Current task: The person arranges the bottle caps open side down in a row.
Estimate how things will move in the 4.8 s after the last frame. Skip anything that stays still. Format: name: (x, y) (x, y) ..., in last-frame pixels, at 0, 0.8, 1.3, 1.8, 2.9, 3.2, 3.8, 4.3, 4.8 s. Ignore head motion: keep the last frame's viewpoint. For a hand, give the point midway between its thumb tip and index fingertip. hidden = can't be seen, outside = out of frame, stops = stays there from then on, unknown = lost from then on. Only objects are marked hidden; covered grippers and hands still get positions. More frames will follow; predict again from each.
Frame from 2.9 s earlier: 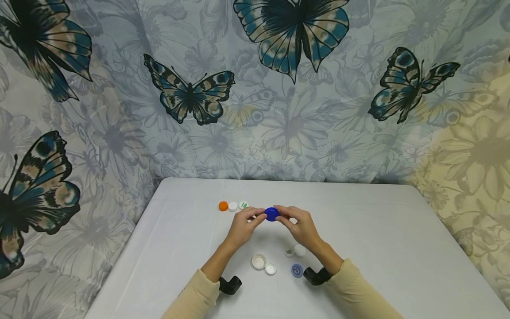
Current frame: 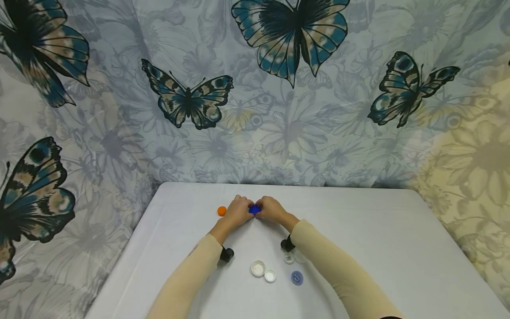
large off-white bottle cap: (257, 269) (257, 269) (257, 269) (258, 268) (262, 254) (268, 242) (274, 229) stops
left hand: (261, 211) (255, 226) (262, 263) (263, 272) (269, 257) (274, 243) (280, 230) stops
right hand: (263, 213) (270, 222) (268, 261) (268, 273) (271, 257) (276, 244) (285, 231) stops

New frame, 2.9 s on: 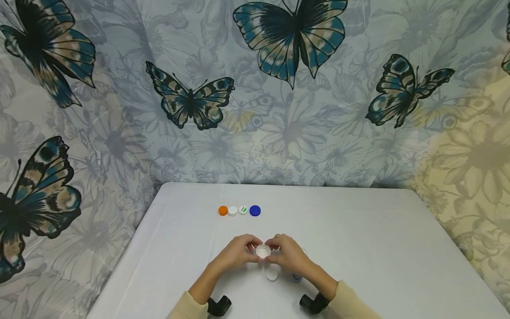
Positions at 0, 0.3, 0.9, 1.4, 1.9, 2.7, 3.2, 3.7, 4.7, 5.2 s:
large off-white bottle cap: (263, 252) (268, 240) (275, 226) (274, 225) (272, 225) (272, 225) stops
left hand: (269, 255) (275, 241) (281, 228) (280, 226) (278, 226) (275, 225) (275, 225) (276, 228) (276, 232) (280, 231)
right hand: (271, 255) (276, 242) (285, 229) (287, 229) (286, 228) (285, 228) stops

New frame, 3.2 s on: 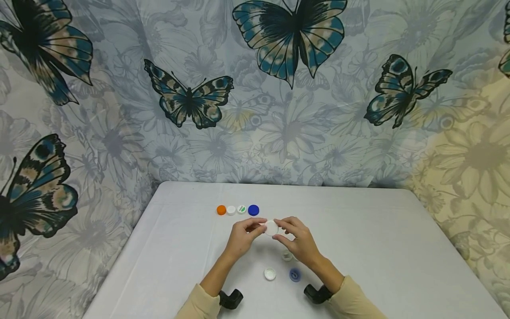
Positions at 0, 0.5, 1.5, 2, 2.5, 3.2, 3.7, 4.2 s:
large off-white bottle cap: (271, 228) (270, 228) (270, 228) (273, 228) (270, 222) (266, 207) stops
left hand: (274, 225) (274, 228) (275, 231) (279, 231) (275, 226) (272, 209) (271, 209) (271, 205)
right hand: (281, 231) (280, 232) (279, 232) (282, 231) (278, 226) (274, 209) stops

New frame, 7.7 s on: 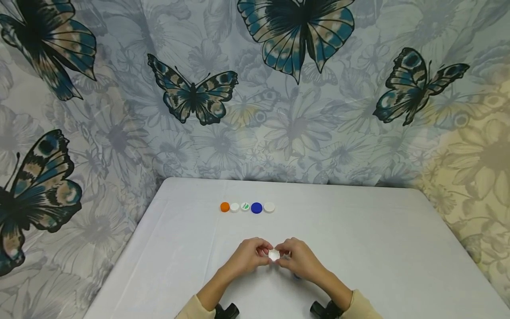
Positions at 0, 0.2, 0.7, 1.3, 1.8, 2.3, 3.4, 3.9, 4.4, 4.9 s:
small white bottle cap with printed logo: (274, 255) (275, 250) (277, 228) (276, 219) (276, 218) (275, 220) (277, 223) (279, 215) (282, 204) (281, 206)
left hand: (278, 258) (279, 252) (283, 230) (282, 222) (281, 220) (280, 220) (283, 225) (286, 217) (289, 207) (289, 209)
right hand: (281, 258) (282, 253) (285, 231) (287, 224) (287, 223) (286, 223) (285, 225) (287, 218) (290, 207) (289, 209)

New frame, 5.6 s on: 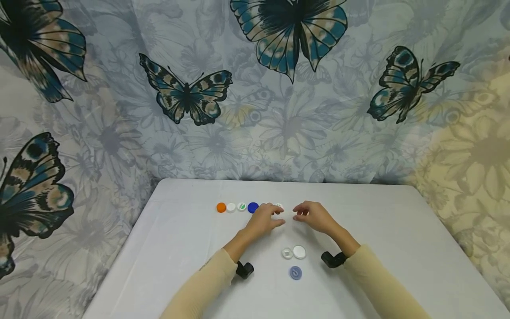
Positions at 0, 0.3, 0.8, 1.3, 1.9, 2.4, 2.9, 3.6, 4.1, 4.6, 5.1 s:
large plain white bottle cap: (300, 253) (300, 253) (300, 253) (298, 251) (298, 251) (298, 251) (298, 251) (293, 234) (282, 225) stops
left hand: (292, 218) (299, 239) (303, 252) (304, 252) (303, 253) (304, 251) (304, 251) (299, 234) (286, 225) (284, 223) (283, 223)
right hand: (301, 215) (307, 233) (307, 252) (307, 253) (307, 253) (308, 253) (308, 254) (302, 236) (290, 226) stops

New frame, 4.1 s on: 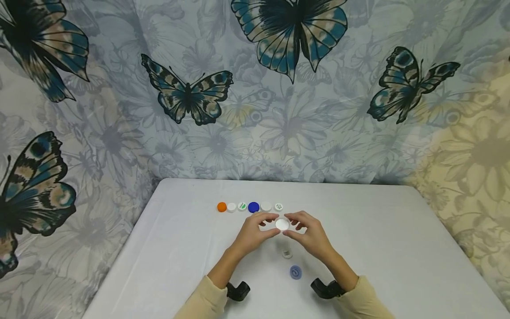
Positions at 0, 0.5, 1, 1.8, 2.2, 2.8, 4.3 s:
large plain white bottle cap: (282, 224) (280, 224) (279, 223) (281, 225) (283, 222) (289, 210) (289, 208)
left hand: (287, 224) (284, 223) (283, 222) (286, 227) (288, 224) (294, 210) (293, 218)
right hand: (291, 226) (292, 226) (293, 225) (290, 228) (292, 225) (297, 212) (300, 213)

